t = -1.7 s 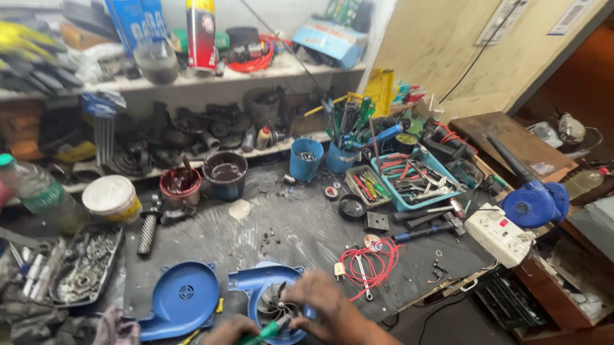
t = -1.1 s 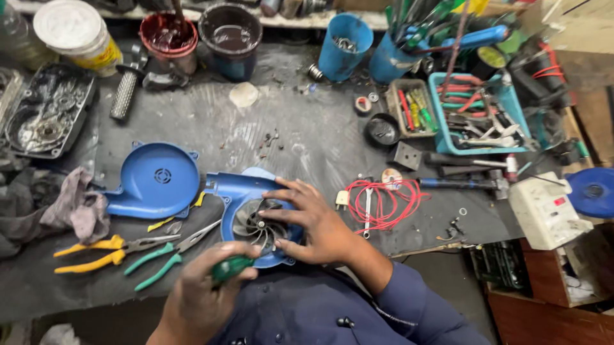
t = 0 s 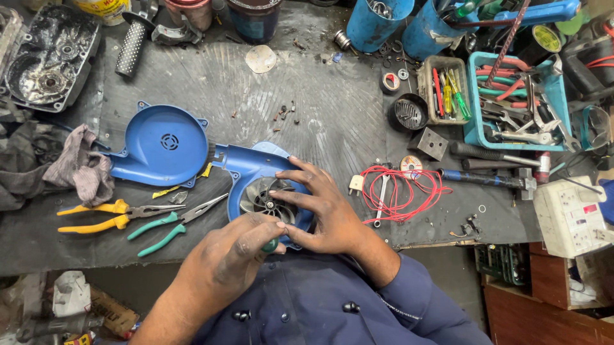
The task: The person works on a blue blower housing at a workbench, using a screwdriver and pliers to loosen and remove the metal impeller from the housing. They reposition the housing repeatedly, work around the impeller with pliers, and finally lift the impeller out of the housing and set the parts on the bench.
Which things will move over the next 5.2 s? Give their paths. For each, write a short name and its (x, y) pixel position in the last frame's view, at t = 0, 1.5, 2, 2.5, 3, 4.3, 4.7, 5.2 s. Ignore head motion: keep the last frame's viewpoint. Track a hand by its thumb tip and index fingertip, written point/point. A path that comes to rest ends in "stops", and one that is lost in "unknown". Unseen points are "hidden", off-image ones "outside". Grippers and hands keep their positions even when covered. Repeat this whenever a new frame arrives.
green-handled screwdriver: (270, 244) hidden hidden (295, 192) hidden (306, 197) (311, 195) (302, 188)
blue blower housing with motor body: (261, 188) (264, 179) (260, 177) (272, 161) (274, 159) (271, 153) (273, 155) (275, 156)
grey metal impeller: (270, 205) (268, 196) (265, 195) (281, 179) (282, 177) hidden (282, 168) (287, 164)
left hand: (269, 246)/(275, 221) (270, 238)/(267, 167) (271, 240)/(262, 171) (295, 221)/(276, 157) (287, 220)/(273, 155) (313, 212)/(329, 173) (317, 215)/(330, 177) (302, 207)/(316, 178)
right hand: (283, 229)/(272, 194) (277, 214)/(273, 228) (294, 213)/(286, 211) (308, 192)/(303, 188) (309, 206)/(300, 210) (299, 210)/(299, 188) (299, 209)/(301, 186) (299, 201)/(298, 187)

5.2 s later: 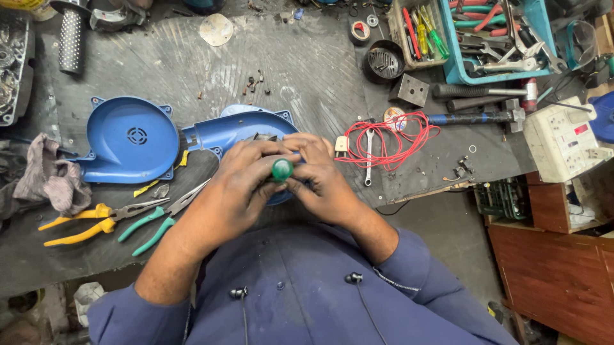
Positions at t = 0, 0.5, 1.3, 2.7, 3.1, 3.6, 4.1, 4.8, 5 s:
green-handled screwdriver: (282, 171) (275, 177) (284, 169) (289, 183) (258, 175) (233, 186) (174, 191) (172, 185) (202, 176)
grey metal impeller: (264, 149) (263, 150) (263, 156) (262, 153) (262, 157) (263, 160) stops
left hand: (284, 191)/(291, 159) (283, 188)/(282, 171) (294, 185)/(273, 169) (282, 186)/(284, 172) (269, 189)/(278, 167) (271, 179)/(257, 169) (229, 182)/(206, 175) (219, 186)/(204, 169) (236, 185)/(225, 165)
right hand: (282, 184)/(279, 170) (280, 186)/(269, 168) (291, 188)/(291, 171) (285, 185)/(276, 172) (291, 194)/(293, 179) (281, 193)/(284, 174) (283, 188)/(286, 182) (286, 189)/(289, 181) (283, 186)/(282, 176)

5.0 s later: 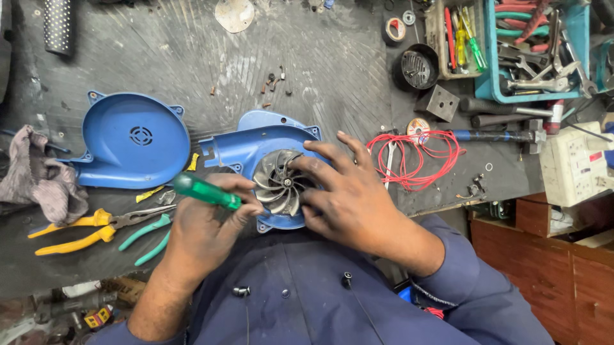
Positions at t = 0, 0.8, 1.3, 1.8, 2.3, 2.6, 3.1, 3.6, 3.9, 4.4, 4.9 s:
green-handled screwdriver: (221, 196) (234, 194) (243, 205) (270, 225) (240, 205) (260, 202) (255, 200) (272, 218) (282, 236) (294, 234) (300, 235)
left hand: (258, 208)/(246, 185) (272, 207)/(263, 186) (273, 218)/(262, 200) (300, 225)/(296, 209) (274, 213)/(264, 198) (285, 214)/(277, 202) (281, 216)/(271, 197) (298, 221)/(292, 209) (307, 223)/(299, 213) (303, 225)/(310, 213) (308, 226)/(311, 212)
right hand: (309, 212)/(308, 201) (313, 210)/(318, 201) (314, 214)/(310, 201) (316, 213)/(318, 202) (303, 214)/(302, 207) (308, 217)/(305, 208) (307, 227)/(315, 207) (308, 222)/(311, 206) (307, 219)/(313, 206) stops

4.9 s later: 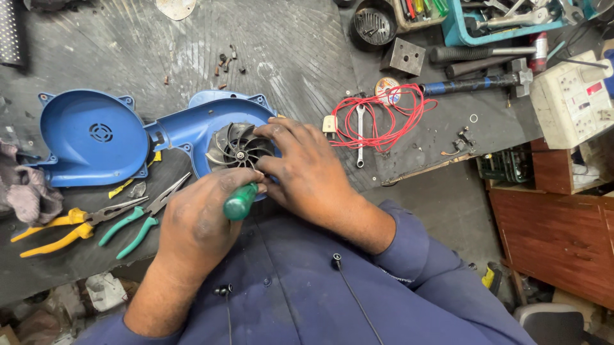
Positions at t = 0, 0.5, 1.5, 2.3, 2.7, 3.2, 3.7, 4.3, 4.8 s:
green-handled screwdriver: (243, 199) (235, 181) (266, 196) (148, 185) (224, 210) (237, 214) (209, 207) (143, 192) (118, 181)
long metal screw: hidden hidden hidden hidden hidden hidden hidden (247, 77) (229, 72)
left hand: (254, 191)/(248, 174) (257, 191)/(226, 175) (267, 204)/(278, 163) (196, 175)/(111, 136) (226, 219)/(224, 193) (239, 231)/(238, 179) (215, 214)/(208, 181) (167, 207)/(149, 167) (160, 190)/(54, 141)
right hand: (262, 186)/(266, 171) (266, 188)/(266, 172) (265, 176)/(252, 137) (273, 181)/(271, 168) (266, 213)/(271, 182) (265, 204)/(260, 192) (256, 189)/(258, 184) (251, 91)/(254, 80) (223, 61)/(221, 48)

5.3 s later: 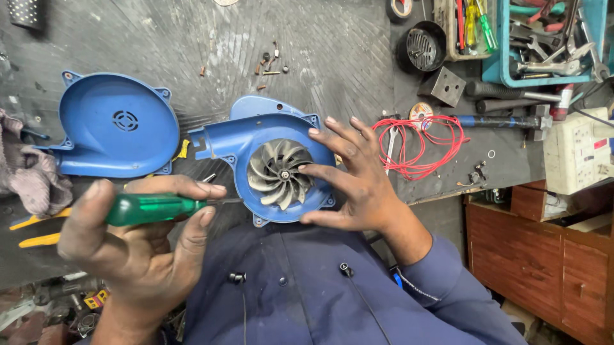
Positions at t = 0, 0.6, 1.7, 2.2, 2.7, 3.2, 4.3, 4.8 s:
green-handled screwdriver: (173, 206) (213, 220) (263, 205) (280, 219) (280, 212) (280, 204) hidden hidden
blue blower housing with motor body: (272, 158) (269, 158) (271, 165) (265, 158) (263, 159) (263, 161) (262, 159) (257, 160)
left hand: (207, 207)/(119, 174) (244, 216)/(195, 211) (255, 219)/(274, 179) (225, 172)/(222, 117) (221, 167)/(220, 119) (218, 167)/(221, 124) (219, 164)/(221, 118) (218, 166)/(217, 111)
right hand: (302, 216)/(305, 169) (305, 187)/(299, 170) (320, 253)/(293, 186) (288, 238)/(270, 217) (271, 254)/(287, 251) (292, 240)/(283, 247) (292, 229)/(283, 235) (280, 205)/(271, 193)

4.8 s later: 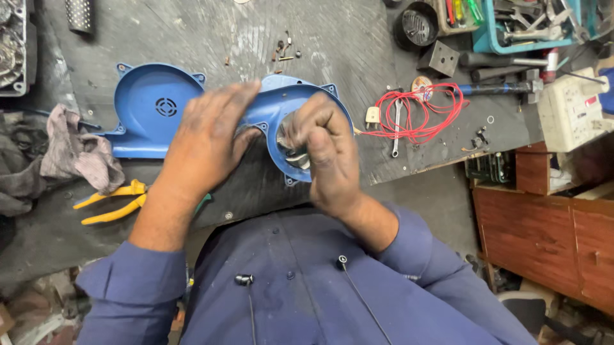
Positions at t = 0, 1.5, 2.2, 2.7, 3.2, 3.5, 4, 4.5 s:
green-handled screwdriver: hidden (307, 162) (303, 164) (301, 165) (275, 172) (310, 133) (322, 151) (340, 153)
grey metal impeller: (299, 139) (306, 132) (304, 127) (302, 129) (303, 132) (311, 134) (304, 133) (304, 133)
yellow-handled pliers: (136, 195) (136, 195) (136, 195) (136, 195) (136, 195) (136, 195) (133, 208) (204, 185)
left hand: (256, 132)/(256, 80) (335, 169)/(313, 135) (310, 188)/(325, 135) (310, 180)/(321, 129) (316, 177)/(273, 125) (145, 200)/(139, 188) (137, 224)/(118, 193) (177, 197)/(190, 152)
right hand: (328, 127)/(312, 134) (308, 159)/(300, 148) (298, 158)/(298, 137) (305, 157)/(292, 149) (286, 166)/(284, 153) (300, 171)/(300, 128) (306, 178)/(297, 142) (322, 152)/(321, 122)

